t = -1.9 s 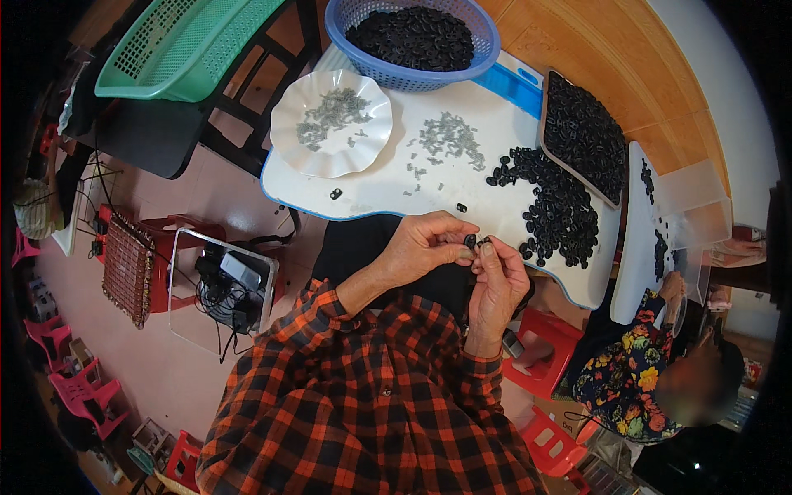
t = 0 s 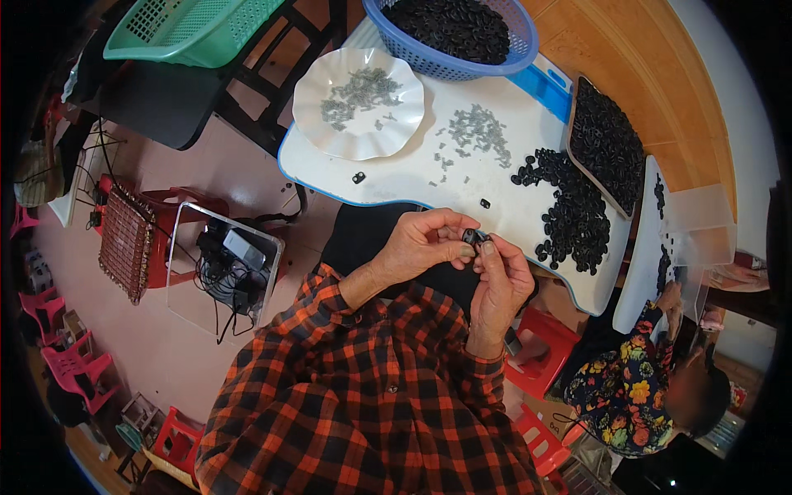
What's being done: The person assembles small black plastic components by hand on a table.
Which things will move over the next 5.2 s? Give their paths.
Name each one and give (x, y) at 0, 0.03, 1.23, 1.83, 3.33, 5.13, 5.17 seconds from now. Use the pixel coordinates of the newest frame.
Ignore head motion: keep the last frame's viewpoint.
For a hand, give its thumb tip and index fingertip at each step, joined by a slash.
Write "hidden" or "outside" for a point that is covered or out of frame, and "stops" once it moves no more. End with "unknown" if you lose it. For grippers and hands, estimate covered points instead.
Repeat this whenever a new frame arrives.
left hand: (467, 247)/(477, 224) (467, 248)/(477, 225) (463, 240)/(472, 226) (459, 241)/(471, 222) (453, 229)/(458, 213) (456, 248)/(468, 229) (456, 249)/(468, 230)

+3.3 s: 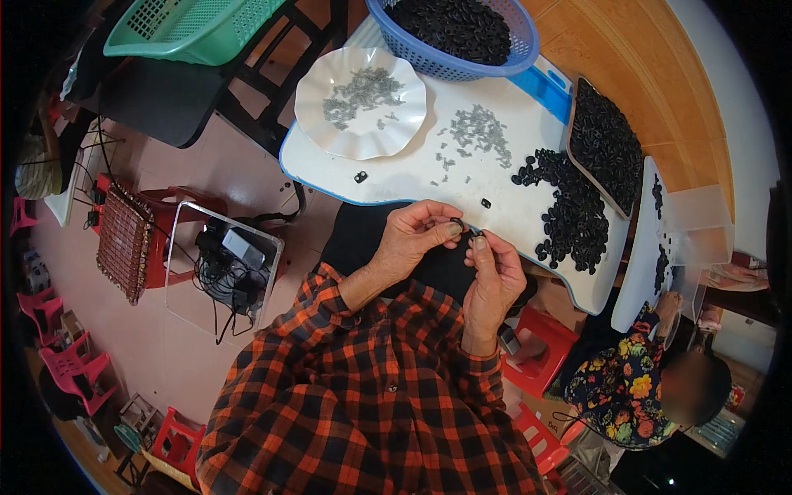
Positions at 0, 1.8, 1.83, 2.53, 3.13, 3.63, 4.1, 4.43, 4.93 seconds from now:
small black plastic shell: (475, 234) (470, 237) (470, 237) (466, 241) (464, 244) stops
small black plastic cover: (458, 224) (462, 237) (461, 238) (462, 240) (460, 242) stops
left hand: (454, 228)/(459, 212) (457, 247)/(469, 228) (457, 248)/(469, 228) (457, 253)/(470, 232) (457, 256)/(469, 234) (457, 256)/(467, 236) (457, 255)/(465, 233) (456, 255)/(463, 237) (454, 257)/(463, 240)
right hand: (484, 242)/(485, 233) (477, 247)/(480, 242) (477, 247)/(480, 242) (473, 249)/(474, 241) (471, 250)/(470, 245) stops

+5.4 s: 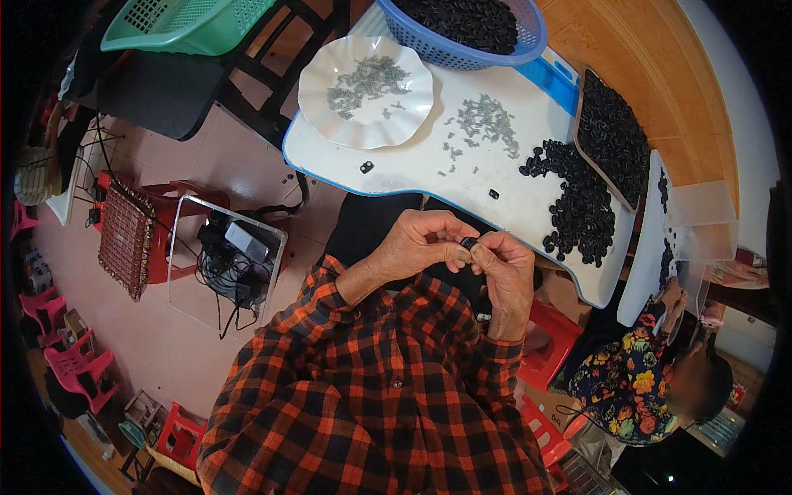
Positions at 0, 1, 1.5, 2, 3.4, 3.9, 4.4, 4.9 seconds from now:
left hand: (465, 252)/(474, 237) (464, 257)/(475, 243) (466, 268)/(476, 252) (467, 264)/(478, 245) (467, 153)/(466, 149) (436, 167)/(435, 157) (445, 170)/(446, 163) (455, 177)/(458, 171)
right hand: (477, 248)/(476, 245) (475, 255)/(476, 253) (475, 261)/(479, 260) (483, 255)/(477, 254) outside (504, 480)/(521, 470) (458, 334)/(466, 327) (455, 251)/(462, 244)

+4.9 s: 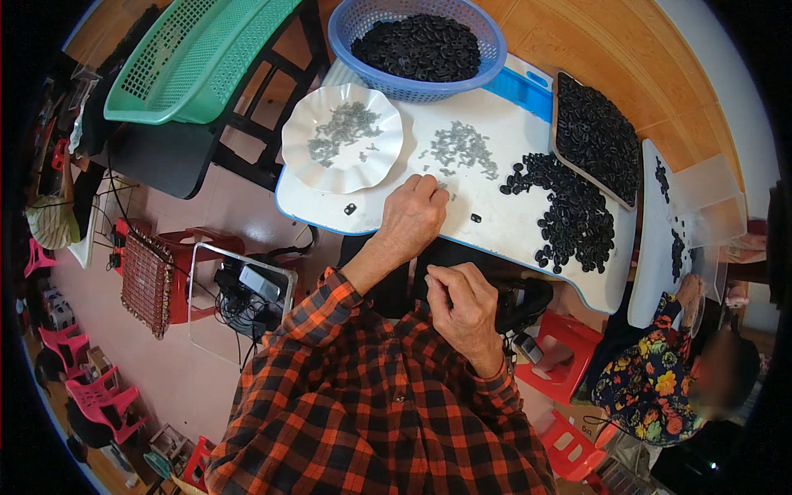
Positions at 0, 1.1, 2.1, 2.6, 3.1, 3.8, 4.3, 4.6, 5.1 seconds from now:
small black plastic shell: (475, 218) (475, 218) (475, 218) (475, 218) (475, 220) (452, 239) (443, 247) stops
tiny translucent gray insert: hidden (449, 226) (444, 254) (446, 256) (441, 252) (435, 239) stops
left hand: (436, 206)/(438, 200) (445, 223)/(448, 226) (435, 250)/(443, 253) (437, 254)/(445, 257) (432, 251)/(440, 253) (424, 238)/(435, 242) stops
right hand: (436, 278)/(440, 271) (461, 225)/(456, 224) (449, 255)/(452, 252) (482, 237)/(482, 230) (484, 223)/(487, 219) (460, 242)/(455, 235) (452, 246)/(448, 243) (453, 246)/(448, 242) (450, 253)/(452, 243)

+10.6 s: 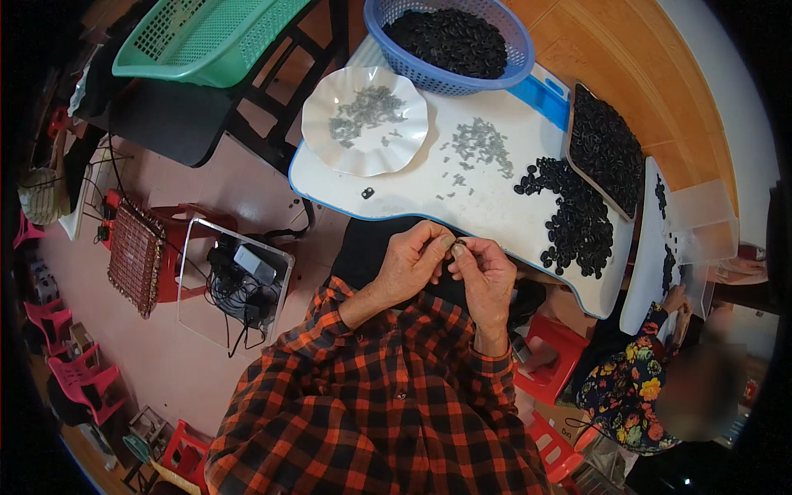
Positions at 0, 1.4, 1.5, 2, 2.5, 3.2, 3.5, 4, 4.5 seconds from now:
small black plastic shell: (458, 243) (485, 234) (492, 230) (488, 233) (486, 235) (475, 238) (492, 239) (512, 243) (518, 245)
left hand: (446, 239)/(450, 244) (444, 197)/(445, 191) (466, 234)/(466, 223) (474, 249)/(481, 249) (472, 249)/(478, 248) (453, 228)/(464, 233) (468, 233)/(470, 229) (496, 199)/(498, 194) (513, 202)/(508, 191)
right hand: (460, 249)/(459, 243) (482, 241)/(481, 238) (491, 238)/(492, 234) (492, 240)/(491, 235) (490, 243)/(488, 238) (481, 247)/(481, 234) (492, 247)/(491, 237) (513, 252)/(512, 244) (520, 252)/(517, 245)

